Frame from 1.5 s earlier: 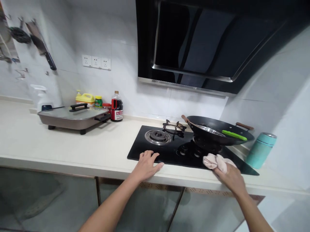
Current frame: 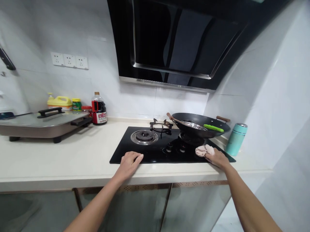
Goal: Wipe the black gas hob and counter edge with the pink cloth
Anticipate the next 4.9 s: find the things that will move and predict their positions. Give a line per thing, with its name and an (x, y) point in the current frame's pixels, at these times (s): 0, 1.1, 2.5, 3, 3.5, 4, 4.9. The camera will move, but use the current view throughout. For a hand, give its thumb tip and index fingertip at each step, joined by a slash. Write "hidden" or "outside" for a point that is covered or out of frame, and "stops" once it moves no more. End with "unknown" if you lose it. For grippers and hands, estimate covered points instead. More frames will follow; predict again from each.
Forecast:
pink cloth: (204, 151) hidden (164, 173) (163, 175) (105, 176) (130, 162) (160, 143)
left hand: (142, 155)/(143, 158) (143, 157)/(144, 160) (173, 183)/(174, 169) (175, 186)/(171, 166) (110, 177)/(108, 166) (132, 160)/(129, 156) (169, 142)/(167, 140)

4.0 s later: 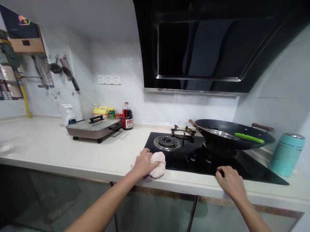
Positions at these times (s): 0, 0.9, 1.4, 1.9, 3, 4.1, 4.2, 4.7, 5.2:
pink cloth: (155, 165) (182, 149) (186, 148) (173, 163) (189, 172) (197, 171) (199, 171) (201, 176) (197, 170)
left hand: (158, 162)/(154, 159) (192, 149)/(190, 146) (194, 147)/(191, 143) (181, 160)/(179, 155) (199, 172)/(196, 166) (195, 179)/(194, 165) (198, 180)/(197, 164) (201, 185)/(199, 166) (197, 176)/(196, 164)
right hand: (219, 172)/(218, 170) (217, 171)/(216, 171) (217, 171)/(217, 171) (217, 172)/(216, 171) (218, 171)/(217, 169) (198, 159)/(196, 157) (198, 158)/(196, 155) (204, 166)/(199, 161) (195, 175)/(196, 161)

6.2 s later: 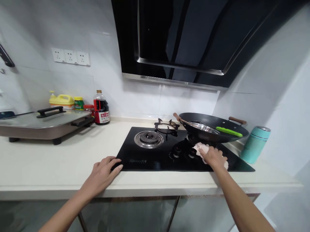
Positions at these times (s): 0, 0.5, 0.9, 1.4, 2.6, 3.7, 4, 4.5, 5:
pink cloth: (207, 155) (197, 150) (204, 162) (137, 167) (173, 179) (216, 188) (225, 191) (138, 194) (138, 152)
left hand: (121, 166)/(121, 162) (120, 165)/(120, 162) (121, 167)/(121, 162) (120, 165)/(120, 162) (119, 163)/(118, 168) (118, 161)/(116, 167) (120, 161)/(119, 166) (121, 162)/(120, 166) (109, 157)/(115, 161)
right hand: (200, 149)/(208, 150) (194, 147)/(199, 145) (202, 161)/(207, 160) (136, 172)/(142, 163) (175, 185)/(175, 176) unknown

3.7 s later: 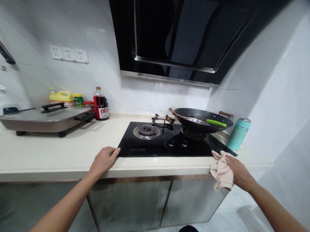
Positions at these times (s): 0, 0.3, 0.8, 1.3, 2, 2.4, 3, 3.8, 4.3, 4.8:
pink cloth: (204, 171) (213, 173) (139, 177) (137, 142) (123, 153) (124, 159) (144, 156) (130, 142) (122, 153) (157, 157)
left hand: (120, 149)/(119, 155) (122, 149)/(121, 154) (123, 150)/(122, 154) (113, 145)/(117, 150) (113, 148)/(114, 143) (115, 152)/(121, 146) (149, 153)/(148, 150) (131, 135)/(132, 136) (132, 157)/(126, 149) (167, 161)/(165, 153)

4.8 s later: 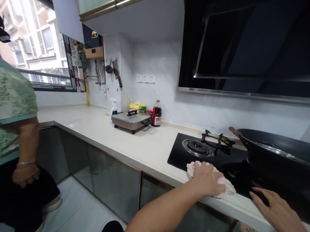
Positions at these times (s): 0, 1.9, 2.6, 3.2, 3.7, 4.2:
pink cloth: (212, 179) (133, 158) (165, 177) (177, 181) (143, 162) (214, 197)
left hand: (229, 189)/(223, 179) (136, 163)/(138, 152) (171, 190)/(174, 172) (179, 194)/(185, 177) (144, 170)/(151, 160) (227, 214)/(228, 197)

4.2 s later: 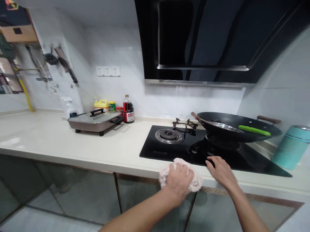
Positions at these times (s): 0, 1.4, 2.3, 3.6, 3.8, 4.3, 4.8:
pink cloth: (181, 176) (181, 145) (181, 147) (164, 163) (173, 162) (230, 164) (221, 151)
left hand: (190, 186)/(191, 172) (191, 144)/(190, 143) (189, 147)/(187, 145) (145, 150)/(145, 151) (146, 152)/(145, 151) stops
right hand: (208, 161)/(208, 159) (231, 164)/(231, 161) (232, 163)/(233, 161) (155, 164)/(155, 154) (168, 162)/(165, 154) (226, 157)/(225, 154) (216, 139)/(222, 142)

